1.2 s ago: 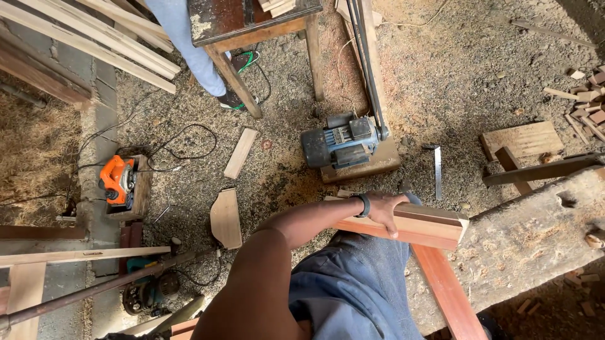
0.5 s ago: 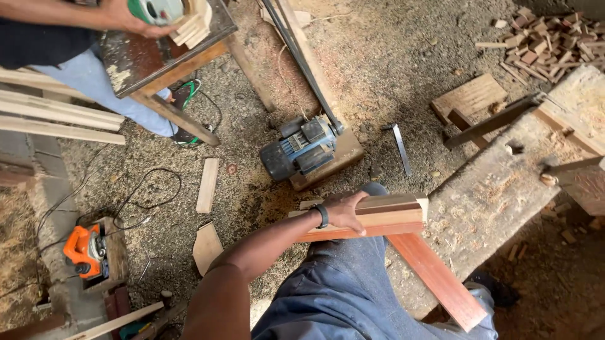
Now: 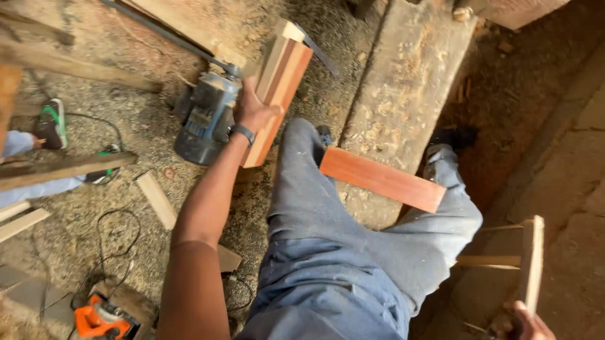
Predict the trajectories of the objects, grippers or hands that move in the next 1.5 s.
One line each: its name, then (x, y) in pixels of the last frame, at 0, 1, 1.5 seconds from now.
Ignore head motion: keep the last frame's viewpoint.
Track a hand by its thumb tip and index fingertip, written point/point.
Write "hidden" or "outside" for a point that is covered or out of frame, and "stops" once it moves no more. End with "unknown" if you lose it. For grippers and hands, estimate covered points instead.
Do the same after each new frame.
bundle of short wooden boards: (276, 93) (313, 85) (313, 85)
reddish wooden plank: (382, 179) (391, 190) (403, 127)
wooden frame bow saw: (527, 264) (525, 271) (510, 293)
left hand: (280, 109)/(255, 79) (389, 176)/(392, 138) (400, 155)/(413, 117)
right hand: (518, 305)/(514, 301) (505, 307)/(491, 312) (496, 316)/(486, 324)

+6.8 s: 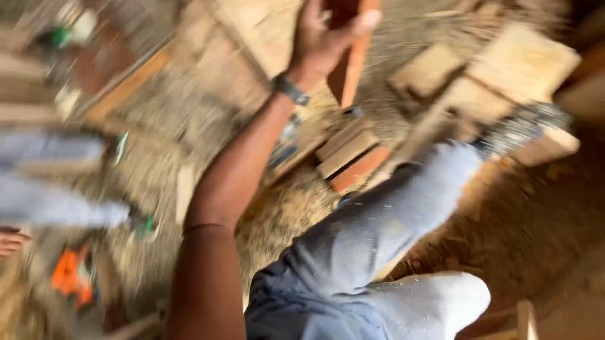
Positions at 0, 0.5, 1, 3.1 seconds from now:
reddish wooden plank: (350, 47) (553, 62) (563, 145) (534, 132)
left hand: (370, 20)/(355, 4) (569, 25)/(584, 2) (586, 134)/(580, 126) (528, 129)/(526, 115)

